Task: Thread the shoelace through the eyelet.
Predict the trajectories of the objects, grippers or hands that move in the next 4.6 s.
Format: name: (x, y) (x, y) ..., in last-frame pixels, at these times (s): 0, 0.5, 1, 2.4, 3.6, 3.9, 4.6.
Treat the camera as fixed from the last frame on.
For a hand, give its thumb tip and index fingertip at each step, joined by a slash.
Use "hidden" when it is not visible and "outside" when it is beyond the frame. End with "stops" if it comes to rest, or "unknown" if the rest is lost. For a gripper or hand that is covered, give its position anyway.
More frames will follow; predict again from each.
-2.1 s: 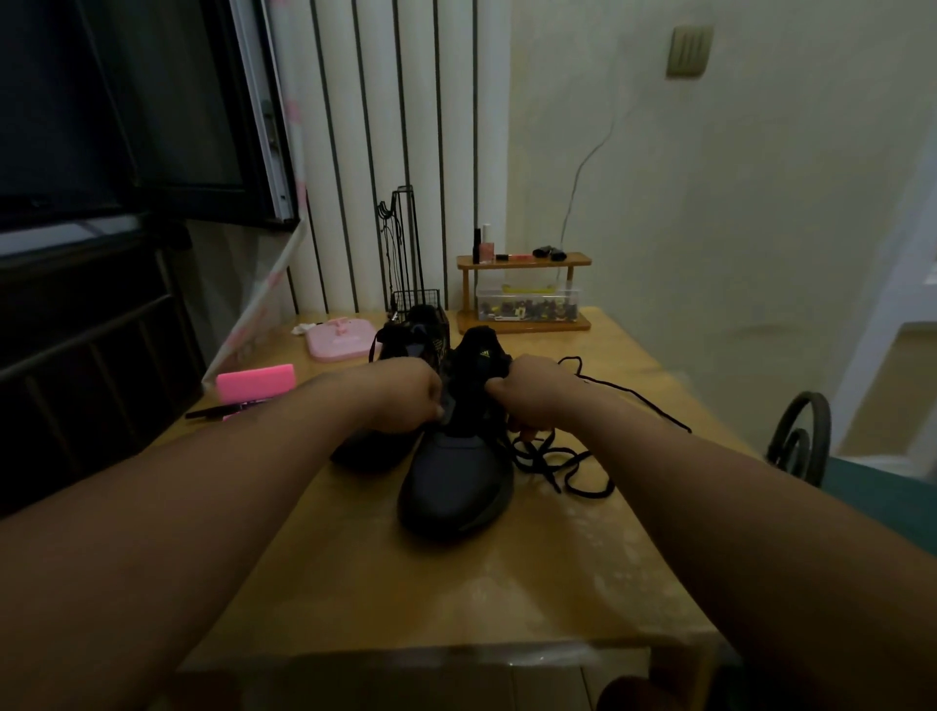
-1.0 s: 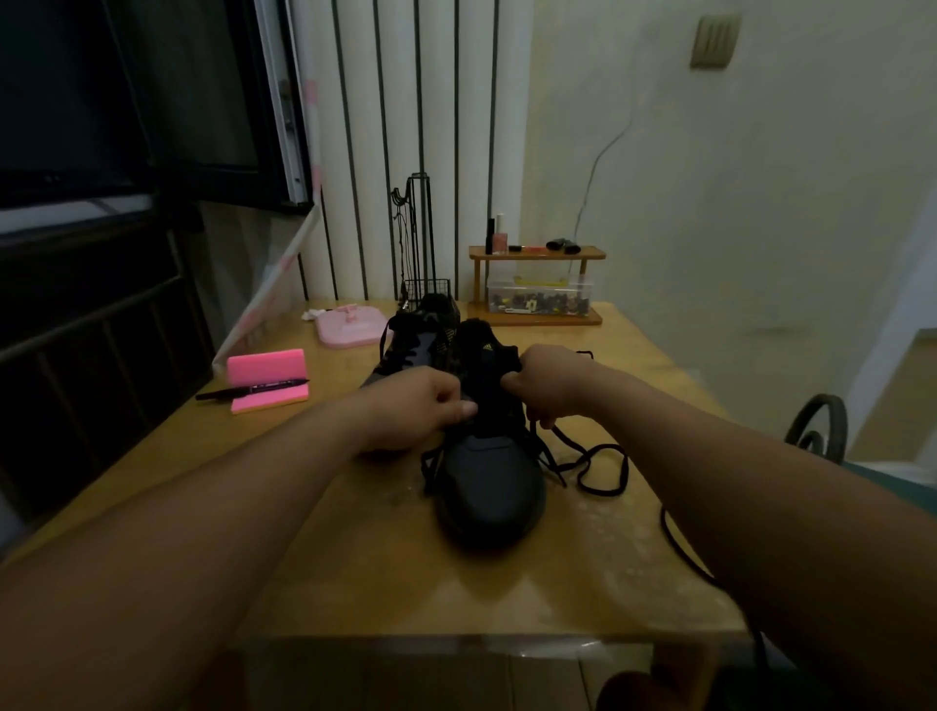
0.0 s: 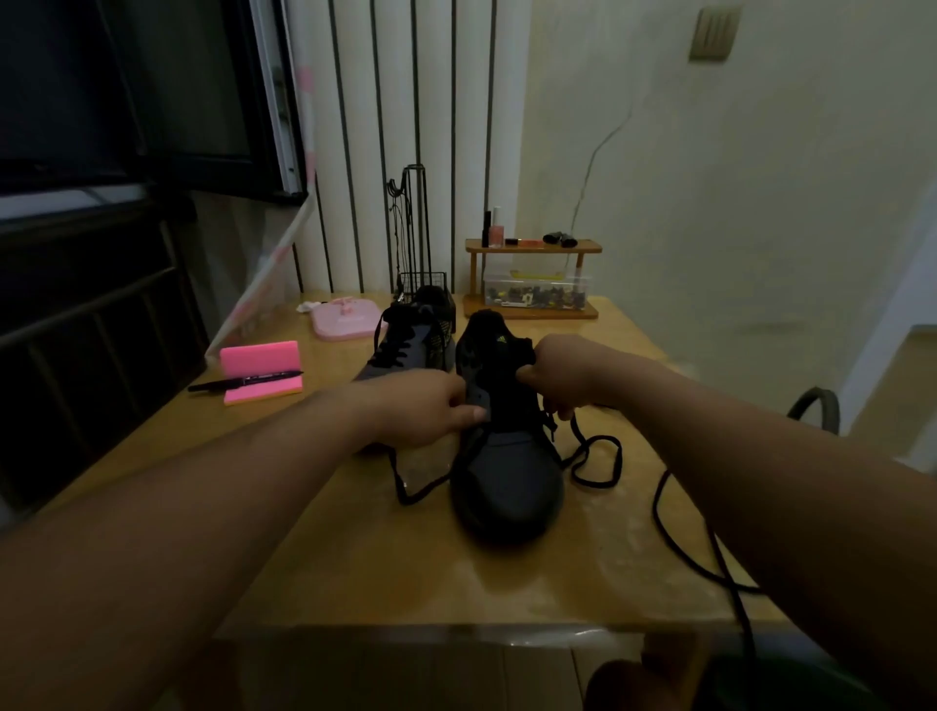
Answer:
flat black shoelace: (505, 432) (507, 427) (489, 426) (508, 426) (536, 427) (534, 432) (512, 435)
left hand: (484, 410)/(462, 420) (470, 390)/(457, 368) (375, 327)/(384, 340) (508, 452)/(480, 384) (507, 451)/(498, 404) (533, 450)/(502, 420) (499, 421)/(480, 443)
right hand: (523, 370)/(540, 392) (527, 370)/(544, 389) (522, 369)/(538, 392) (497, 419)/(498, 413) (535, 396)/(546, 430) (529, 414)/(541, 438) (522, 414)/(537, 433)

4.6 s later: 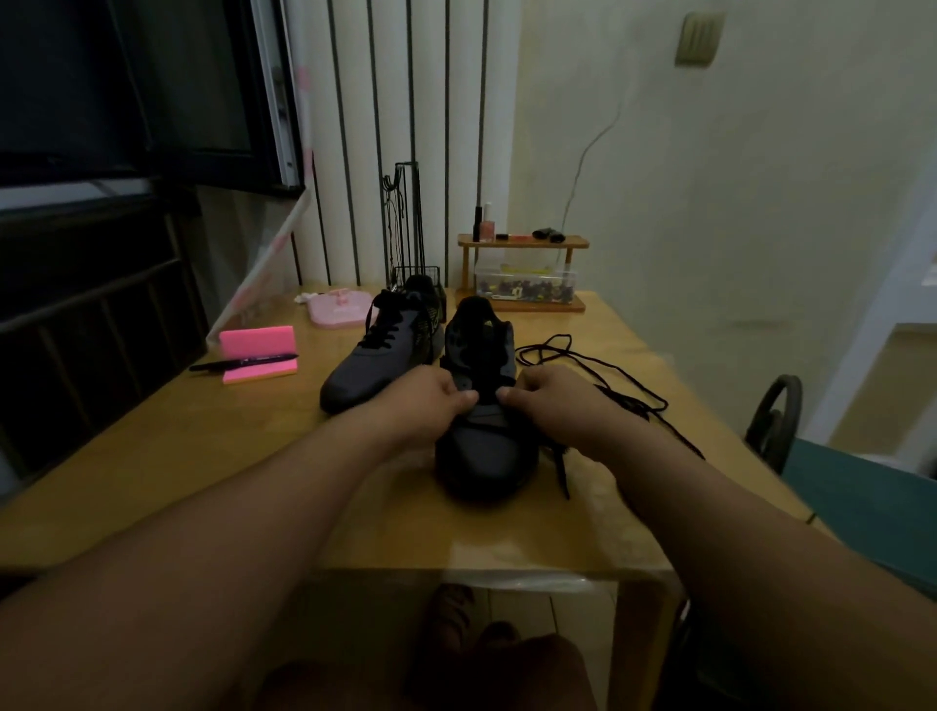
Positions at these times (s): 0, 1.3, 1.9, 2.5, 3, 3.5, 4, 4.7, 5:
flat black shoelace: (488, 408) (451, 386) (444, 412) (547, 401) (448, 398) (425, 375) (531, 394) (577, 419) (512, 389)
left hand: (475, 394)/(457, 414) (449, 357)/(441, 375) (456, 371)/(449, 396) (482, 380)/(450, 404) (442, 386)/(426, 405) (416, 339)/(429, 354) (462, 401)/(450, 417) (491, 414)/(462, 417) (485, 301)/(514, 318)
right hand: (497, 389)/(511, 407) (498, 385)/(508, 409) (495, 394)/(511, 404) (561, 342)/(548, 357) (508, 389)/(520, 405) (508, 390)/(519, 406) (538, 378)/(530, 394) (601, 337)/(582, 340) (502, 296)/(495, 311)

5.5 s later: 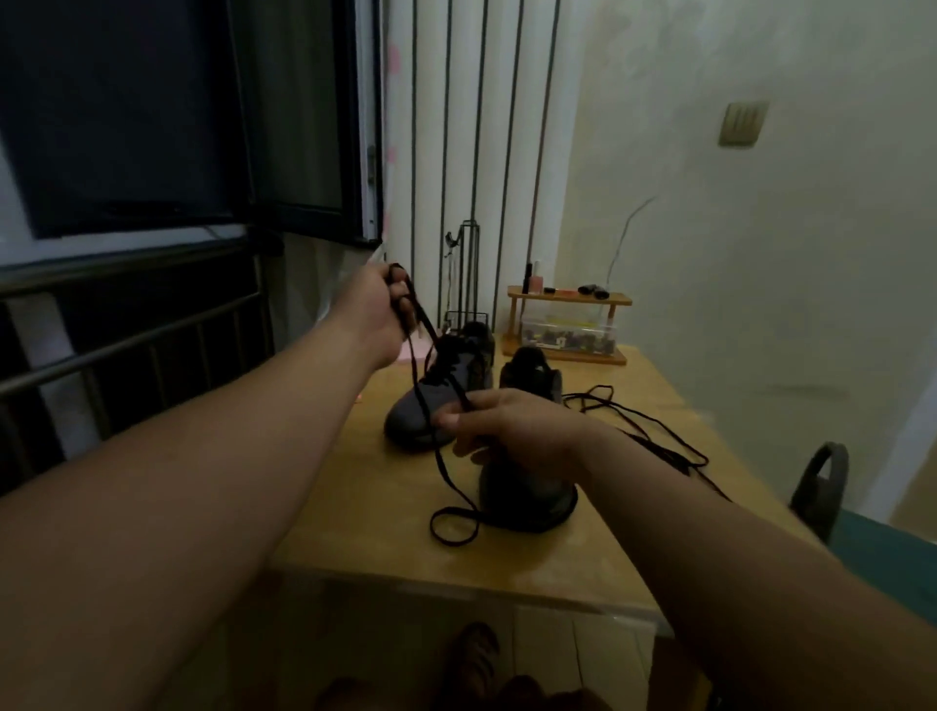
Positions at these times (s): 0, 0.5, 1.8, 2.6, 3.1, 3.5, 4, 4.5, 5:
dark gray sneaker: (529, 447) (529, 447) (535, 381) (545, 379) (541, 350) stops
dark gray sneaker: (439, 388) (439, 388) (464, 385) (482, 413) (496, 436) (489, 446) stops
flat black shoelace: (433, 384) (357, 392) (358, 437) stops
flat black shoelace: (444, 361) (444, 361) (444, 361) (444, 361) (444, 361) (490, 404) (488, 401) (494, 398) (497, 386)
left hand: (391, 277)/(398, 278) (330, 310)/(338, 321) (482, 444)/(441, 373) (514, 472)/(458, 409) (512, 448)/(476, 421) (472, 388)/(472, 366) (463, 369)/(460, 367) (483, 388)/(472, 367) (479, 391)/(467, 373)
right hand: (443, 424)/(439, 419) (382, 388)/(397, 412) (507, 405)/(508, 396) (532, 423)/(539, 431) (526, 417)/(525, 422) (513, 381)/(516, 377) (531, 356)/(530, 349) (507, 375)/(509, 371) (539, 353)/(545, 371)

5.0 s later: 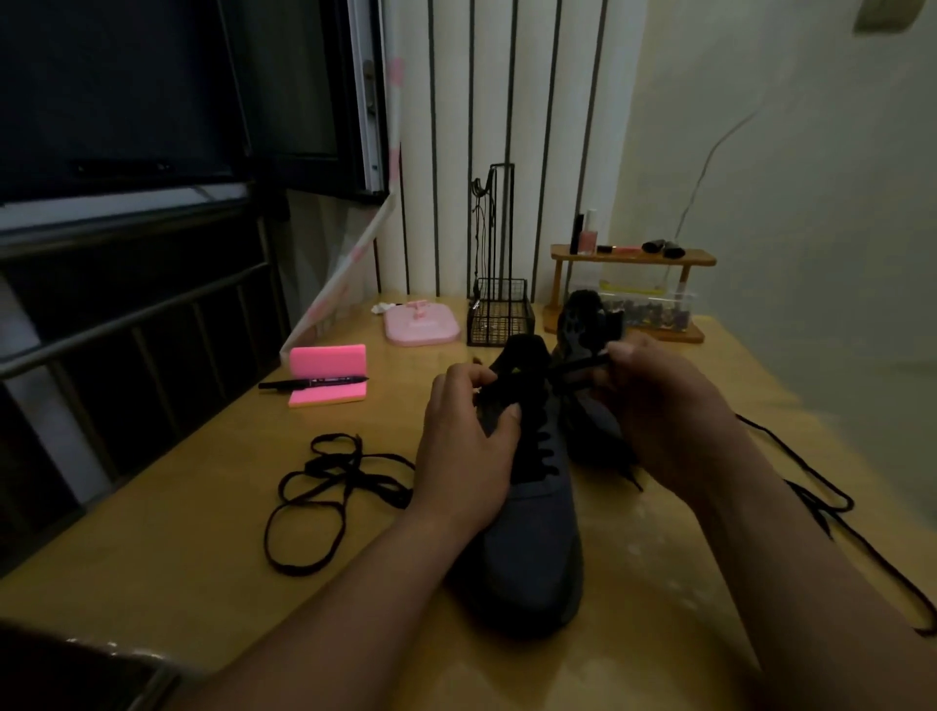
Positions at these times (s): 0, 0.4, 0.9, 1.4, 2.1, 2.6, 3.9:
flat black shoelace: (537, 408) (560, 425) (556, 431) (546, 421) (536, 422) (513, 412) (485, 419)
left hand: (511, 401)/(494, 378) (514, 398)/(493, 379) (518, 397)/(494, 388) (519, 378)/(510, 386) (496, 377)/(478, 421) (450, 352)/(447, 380) (516, 418)/(480, 384)
right hand: (602, 352)/(612, 380) (581, 386)/(575, 412) (642, 339)/(630, 361) (633, 358)/(636, 358) (530, 417)/(576, 435) (532, 419)/(580, 436) (530, 359)/(526, 371)

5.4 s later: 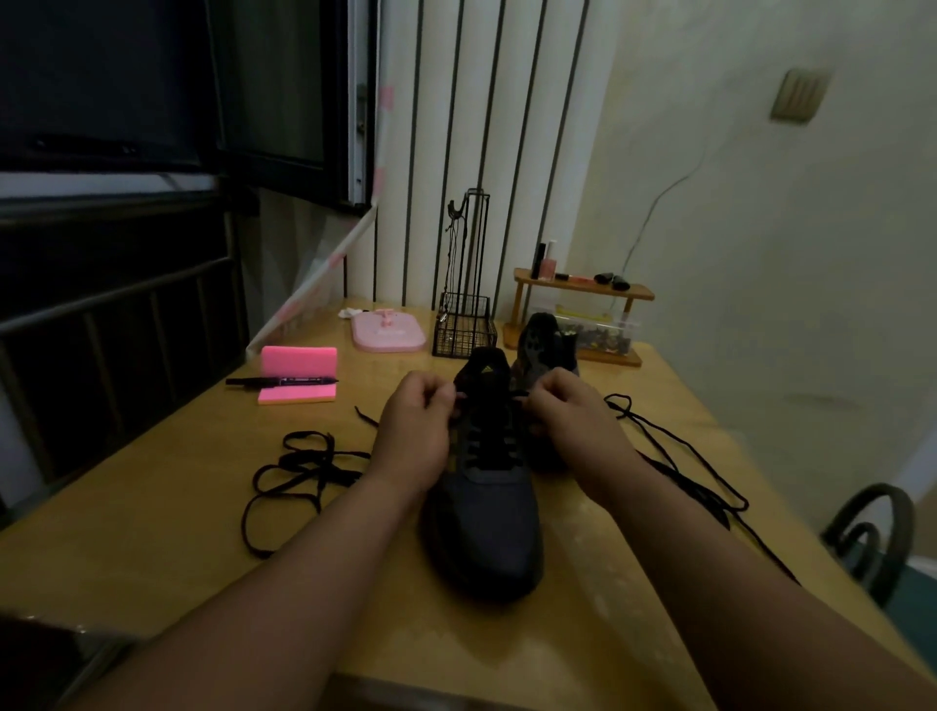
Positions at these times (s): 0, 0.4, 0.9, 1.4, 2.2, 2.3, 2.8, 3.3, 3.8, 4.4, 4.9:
flat black shoelace: (489, 422) (487, 420) (487, 414) (488, 426) (503, 418) (516, 403) (484, 434) (469, 425) (450, 405) (486, 433) (500, 439)
left hand: (447, 385)/(457, 389) (463, 382)/(467, 394) (491, 350)/(496, 381) (458, 375)/(473, 398) (483, 385)/(483, 404) (473, 385)/(475, 406) (495, 397)/(482, 413) (454, 372)/(445, 389) (375, 355)/(393, 360) (487, 401)/(453, 399) (505, 406)/(513, 390)
right hand: (524, 393)/(526, 402) (504, 379)/(504, 387) (494, 355)/(496, 380) (532, 375)/(508, 395) (564, 353)/(557, 380) (636, 333)/(639, 354) (482, 428)/(512, 425) (482, 427)/(515, 431) (482, 428)/(516, 432) (493, 386)/(529, 392) (533, 384)/(512, 383)

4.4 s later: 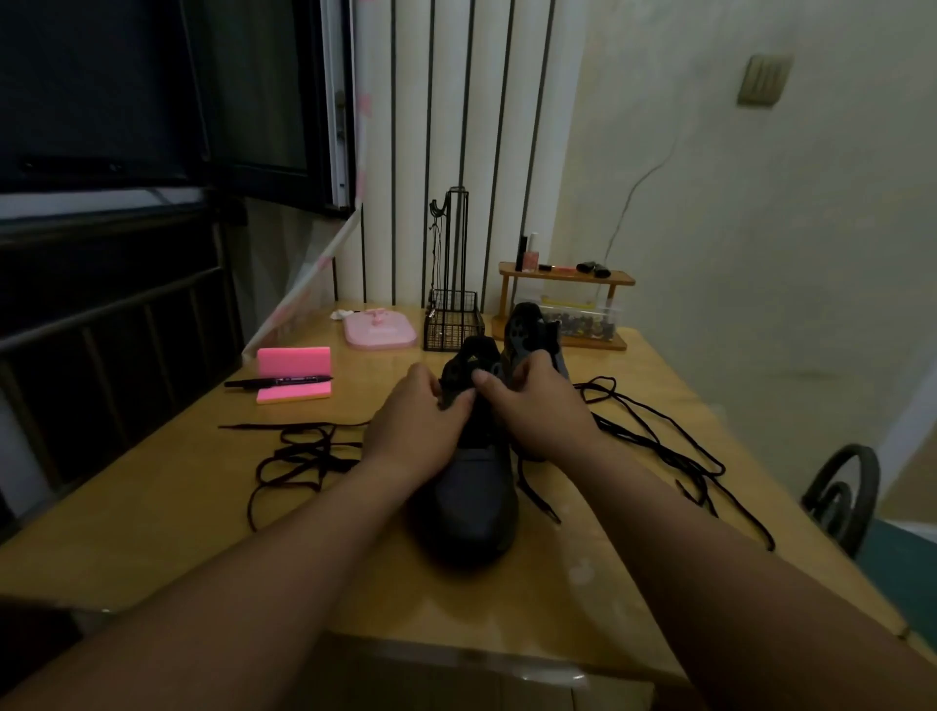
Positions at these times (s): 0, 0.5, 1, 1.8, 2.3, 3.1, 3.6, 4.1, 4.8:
flat black shoelace: (474, 415) (488, 420) (474, 415) (473, 413) (467, 420) (472, 430) (447, 433) (481, 429) (472, 414)
left hand: (474, 385)/(441, 386) (491, 389)/(498, 374) (490, 379)/(486, 390) (480, 376)/(473, 405) (448, 409)/(461, 444) (476, 422)/(474, 441) (437, 381)/(438, 360) (461, 354)/(459, 357) (423, 370)/(414, 388)
right hand: (478, 371)/(513, 375) (516, 367)/(496, 367) (512, 368)/(491, 366) (515, 369)/(491, 365) (465, 372)/(457, 394) (469, 387)/(475, 420) (460, 399)/(470, 428) (525, 429)/(536, 461) (487, 351)/(481, 337)

